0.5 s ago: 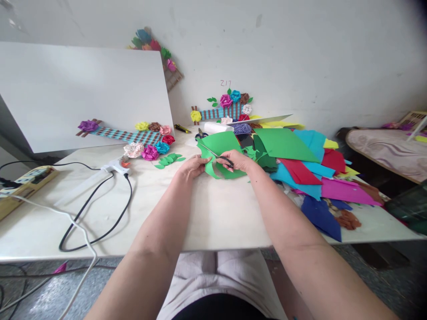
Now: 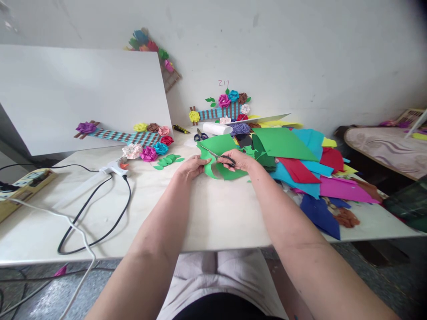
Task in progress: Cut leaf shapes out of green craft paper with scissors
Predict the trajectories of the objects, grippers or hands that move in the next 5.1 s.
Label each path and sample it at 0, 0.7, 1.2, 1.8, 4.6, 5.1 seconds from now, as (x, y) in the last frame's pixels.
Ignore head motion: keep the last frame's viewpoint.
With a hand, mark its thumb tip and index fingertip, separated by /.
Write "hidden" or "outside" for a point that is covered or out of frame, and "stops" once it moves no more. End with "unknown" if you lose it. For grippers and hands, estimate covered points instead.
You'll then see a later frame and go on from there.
right hand: (216, 162)/(222, 165) (217, 161)/(221, 164) (218, 160)/(219, 164) (224, 159)/(225, 164) (220, 173)/(225, 173) (221, 171)/(223, 172)

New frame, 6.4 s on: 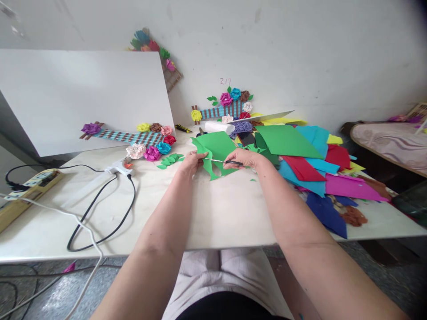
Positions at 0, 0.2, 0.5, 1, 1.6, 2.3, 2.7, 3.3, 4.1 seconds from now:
black-handled scissors: (227, 162) (227, 162) (227, 163) (226, 163) (227, 162) (234, 158) (228, 147) (219, 153) (207, 156)
green craft paper sheet with cut edges: (218, 152) (218, 152) (219, 152) (218, 153) (218, 151) (213, 147) (206, 143) (207, 141) (200, 142)
left hand: (209, 154)/(206, 153) (209, 154)/(206, 153) (209, 154)/(207, 153) (210, 155)/(207, 154) (210, 154)/(207, 153) (205, 150)/(204, 149) (206, 148)/(204, 148) (206, 149)/(201, 148) (200, 147)/(198, 149)
right hand: (223, 169)/(226, 169) (223, 168)/(226, 170) (224, 170)/(225, 170) (223, 171)/(224, 170) (222, 170)/(225, 169) (230, 165)/(236, 166) (221, 145)/(221, 151) (212, 147)/(213, 155) (202, 161)/(210, 160)

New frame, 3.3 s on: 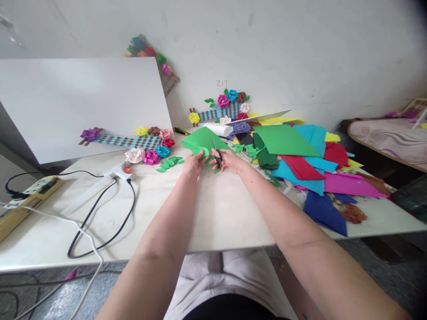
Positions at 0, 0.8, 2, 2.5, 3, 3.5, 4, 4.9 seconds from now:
black-handled scissors: (218, 155) (205, 158) (206, 158) (206, 158) (211, 156) (207, 157) stops
right hand: (211, 149)/(211, 157) (201, 163)/(209, 161) (203, 163)/(208, 161) (203, 164)/(208, 161) (205, 159)/(209, 161) (202, 162)/(207, 163) stops

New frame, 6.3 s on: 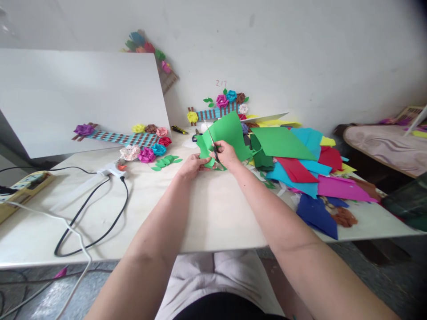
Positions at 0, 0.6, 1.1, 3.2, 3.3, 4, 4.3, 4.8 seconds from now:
black-handled scissors: (215, 148) (216, 147) (221, 145) stops
green craft paper sheet with cut edges: (227, 138) (221, 157) (222, 156) hidden (231, 147) (232, 147) (231, 146) (215, 163)
right hand: (209, 153)/(211, 147) (209, 150)/(213, 144) (214, 145)/(218, 141) (215, 148)/(218, 141) (217, 146)/(220, 142) (219, 145)/(224, 142) (217, 146)/(221, 143) (214, 143)/(220, 143)

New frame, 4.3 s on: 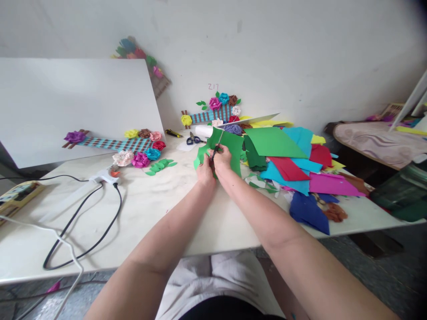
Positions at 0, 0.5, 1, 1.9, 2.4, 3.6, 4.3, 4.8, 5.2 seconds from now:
black-handled scissors: (217, 148) (216, 149) (219, 142) (216, 154) (218, 161) (213, 159) (212, 159) (210, 160) (207, 159)
green craft paper sheet with cut edges: (224, 148) (209, 166) (208, 168) stops
left hand: (206, 154)/(213, 158) (197, 149)/(199, 152) (196, 148)/(195, 151) (193, 153)/(194, 154) stops
right hand: (211, 148)/(214, 145) (208, 145)/(214, 145) (213, 142)/(215, 144) (215, 156)/(213, 159) (213, 163)/(216, 167) (208, 157)/(212, 164) (207, 152)/(209, 164) (205, 152)/(207, 165) (202, 152)/(204, 163)

